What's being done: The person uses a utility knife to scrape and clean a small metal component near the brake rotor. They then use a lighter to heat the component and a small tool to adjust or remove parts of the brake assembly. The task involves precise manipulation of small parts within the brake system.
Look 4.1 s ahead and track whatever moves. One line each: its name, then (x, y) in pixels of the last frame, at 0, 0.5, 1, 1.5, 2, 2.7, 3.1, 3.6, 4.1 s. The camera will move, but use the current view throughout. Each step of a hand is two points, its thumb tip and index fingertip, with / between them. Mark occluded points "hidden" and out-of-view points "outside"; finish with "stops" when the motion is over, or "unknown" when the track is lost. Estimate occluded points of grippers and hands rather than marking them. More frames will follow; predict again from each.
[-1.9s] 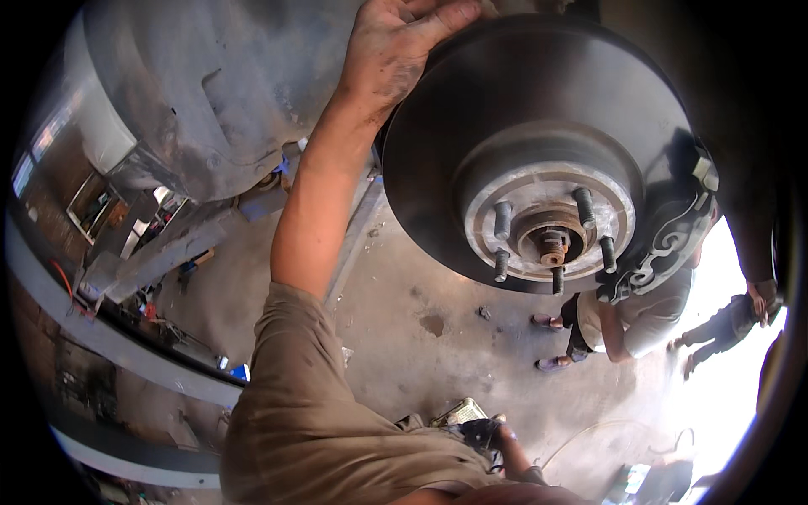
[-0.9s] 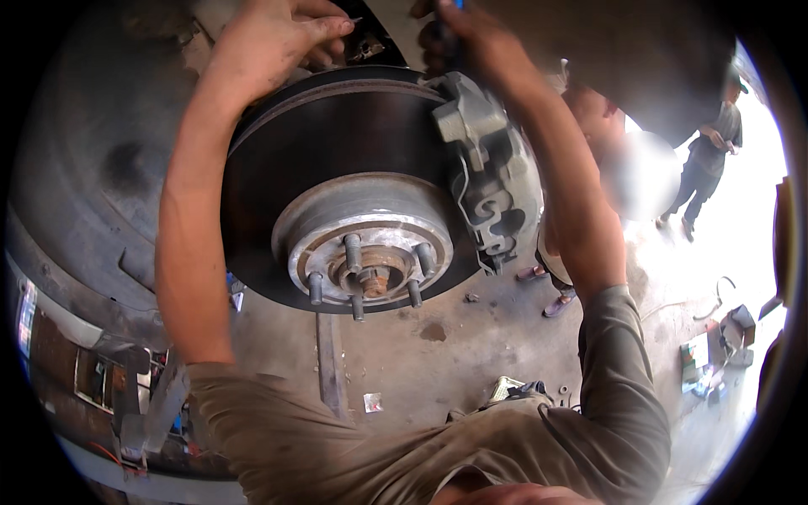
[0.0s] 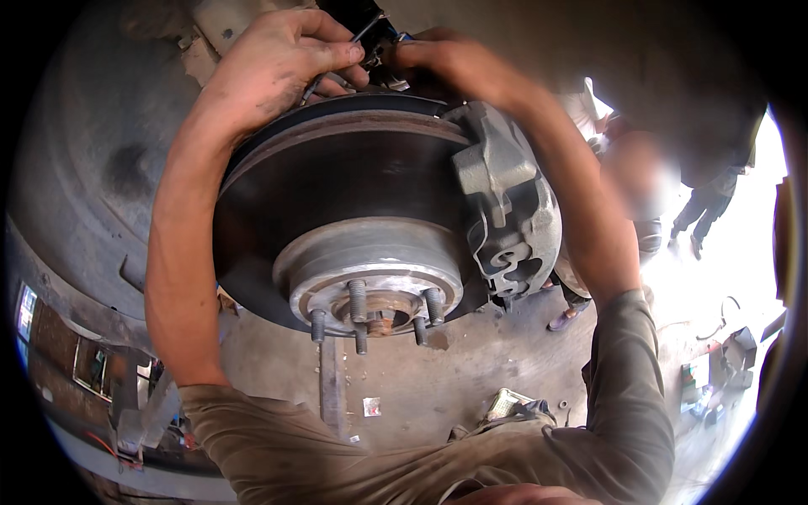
blue lighter: (403, 42) (404, 41) (402, 42) (403, 42) (406, 40) (407, 40) (444, 28) (431, 38) (433, 40)
black sensor wire: (361, 35) (370, 32) (365, 34) (367, 36) (366, 35) (368, 36) (370, 42) (380, 51) (381, 48)
left hand: (369, 46)/(352, 51) (363, 36)/(353, 47) (359, 38)/(353, 51) (357, 40)/(354, 51) (358, 39)/(353, 52) (356, 41)/(353, 53) (360, 47)/(355, 58) (361, 52)/(359, 70) (365, 49)/(359, 64)
right hand: (386, 56)/(411, 84) (386, 56)/(396, 78) (386, 57)/(397, 82) (389, 61)/(397, 82) (386, 59)/(393, 79) (382, 64)/(396, 72) (400, 55)/(385, 28) (410, 63)/(405, 39) (410, 66)/(395, 41)

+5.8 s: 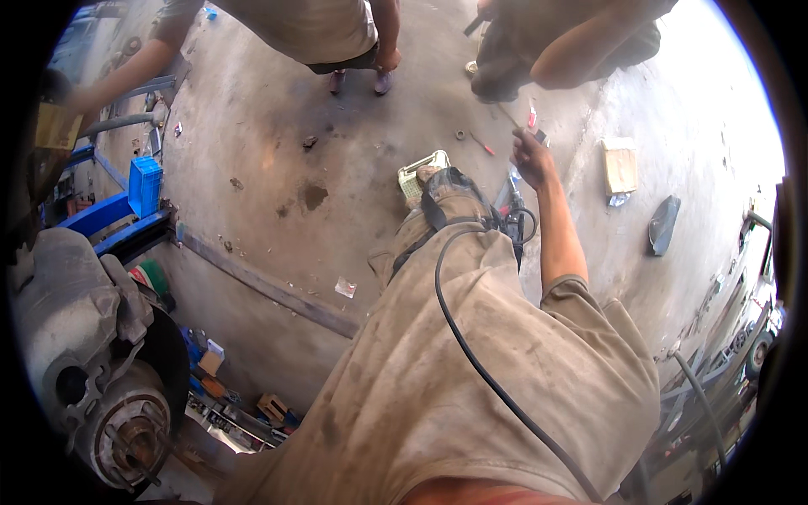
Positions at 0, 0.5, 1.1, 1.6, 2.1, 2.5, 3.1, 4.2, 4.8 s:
blue lighter: (539, 138) (440, 138) (140, 451) hidden hidden hidden hidden hidden hidden
right hand: (518, 132)/(510, 130) (394, 211)/(393, 187) (181, 427)/(171, 380) unknown

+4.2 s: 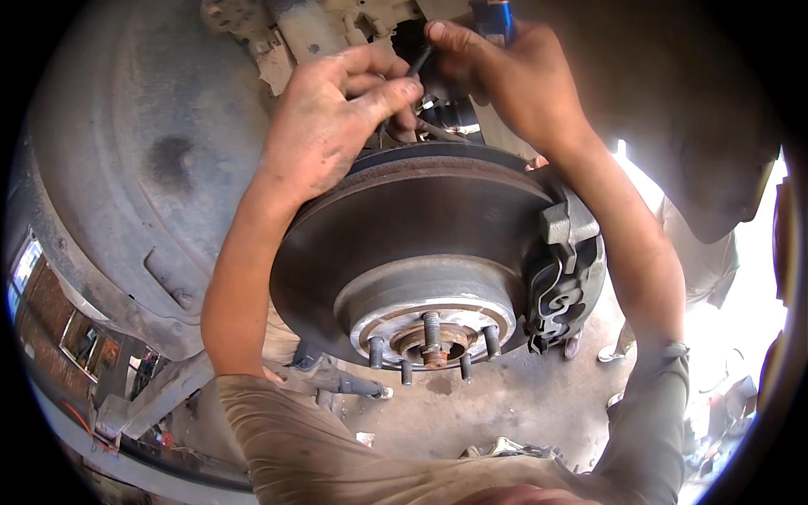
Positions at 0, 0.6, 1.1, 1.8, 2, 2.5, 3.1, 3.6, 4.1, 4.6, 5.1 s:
blue lighter: (496, 21) (454, 84) (431, 102) (440, 104) (438, 107) (440, 107) (441, 108) (440, 108) (444, 107) (444, 109) (546, 70)
black sensor wire: (418, 64) (391, 65) (393, 73) (402, 75) (402, 76) (404, 75) (402, 76) (400, 78) (401, 79) (401, 79) (407, 98)
left hand: (416, 84)/(408, 75) (387, 81)/(389, 74) (386, 89)/(385, 98) (393, 85)/(391, 94) (394, 85)/(391, 96) (394, 86)/(391, 97) (395, 87)/(391, 96) (392, 85)/(391, 96) (393, 86)/(392, 97) (391, 85)/(391, 96) (395, 94)/(402, 102)
right hand: (430, 11)/(445, 56) (446, 46)/(437, 91) (426, 65)/(415, 112) (433, 71)/(416, 108) (433, 72)/(416, 110) (436, 73)/(417, 109) (435, 73)/(419, 109) (436, 72)/(419, 108) (434, 75)/(422, 112) (435, 68)/(422, 100) (502, 80)/(507, 75)

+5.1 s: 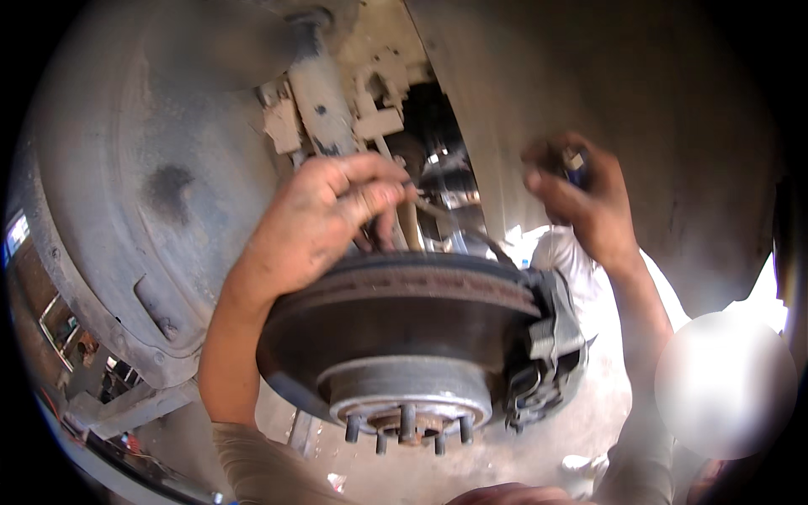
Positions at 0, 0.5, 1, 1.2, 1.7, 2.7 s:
blue lighter: (574, 167) (521, 204) (476, 190) (478, 190) (574, 191) hidden
black sensor wire: (414, 191) (425, 191) (425, 187) (424, 189) (433, 183) (447, 190)
left hand: (402, 188)/(408, 191) (405, 199)/(407, 201) (408, 198)/(410, 196) (408, 199)/(409, 195) (398, 194)/(411, 189) (418, 196)/(424, 182)
right hand: (525, 178)/(529, 166) (509, 215)/(471, 157) (475, 196)/(447, 159) (491, 194)/(458, 148) (517, 188)/(504, 156) (703, 352)/(693, 347)

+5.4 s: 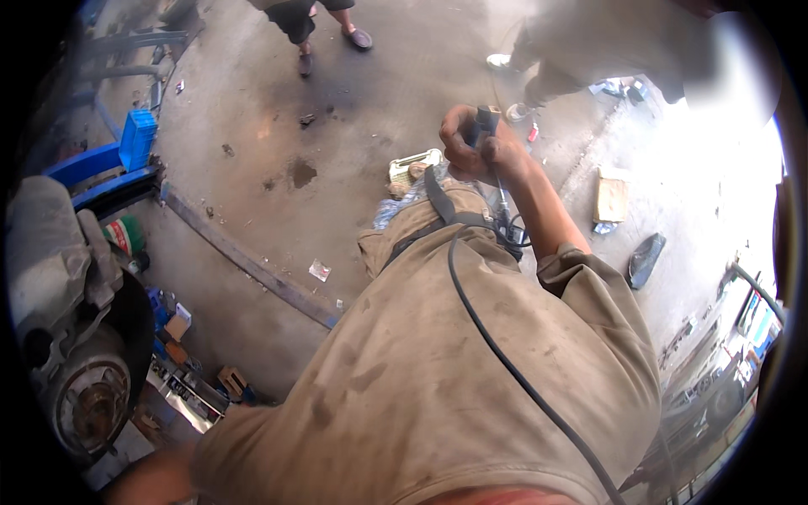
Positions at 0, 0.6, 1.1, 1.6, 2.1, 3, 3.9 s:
blue lighter: (486, 125) (382, 184) (388, 182) (392, 149) (381, 144) (372, 175) hidden
right hand: (497, 150)/(442, 133) (353, 239)/(332, 183) (349, 232)/(336, 185) (358, 188)/(355, 168) (359, 172)/(359, 168) (361, 200)/(368, 192) unknown

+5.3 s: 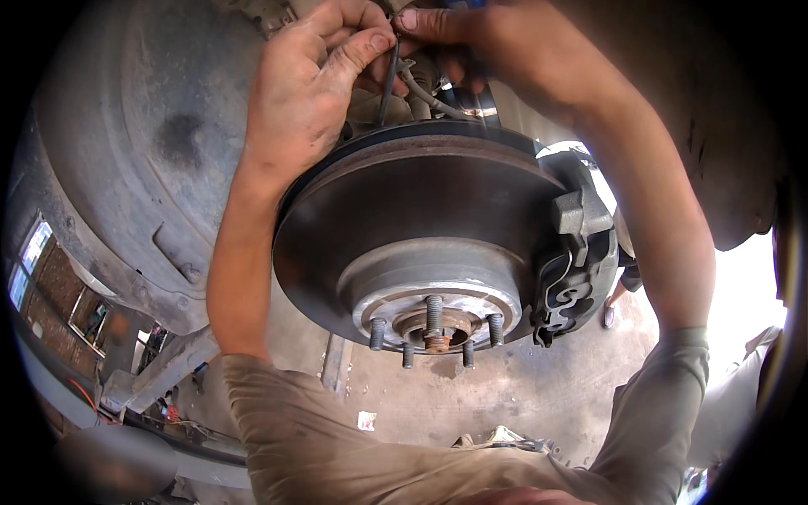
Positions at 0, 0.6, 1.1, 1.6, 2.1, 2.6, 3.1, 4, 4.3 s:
blue lighter: (476, 4) outside (463, 1) (442, 3) outside outside (466, 17) (471, 19) (456, 25)
black sensor wire: (391, 69) (385, 70) (400, 75) (377, 91) (398, 70) (408, 69) (383, 72) (389, 81) (382, 87)
left hand: (381, 32)/(379, 33) (367, 36)/(377, 36) (391, 39)/(382, 27) (380, 48)/(379, 39) (377, 42)/(377, 33) (393, 50)/(389, 41) (369, 42)/(375, 38) (376, 57)/(375, 48) (374, 62)/(367, 58)
right hand: (406, 14)/(424, 50) outside/(420, 39) (391, 12)/(406, 50) (382, 16)/(403, 50) (413, 8)/(425, 43) (414, 9)/(428, 54) (415, 35)/(412, 53) (405, 44)/(417, 63) (400, 52)/(409, 65)

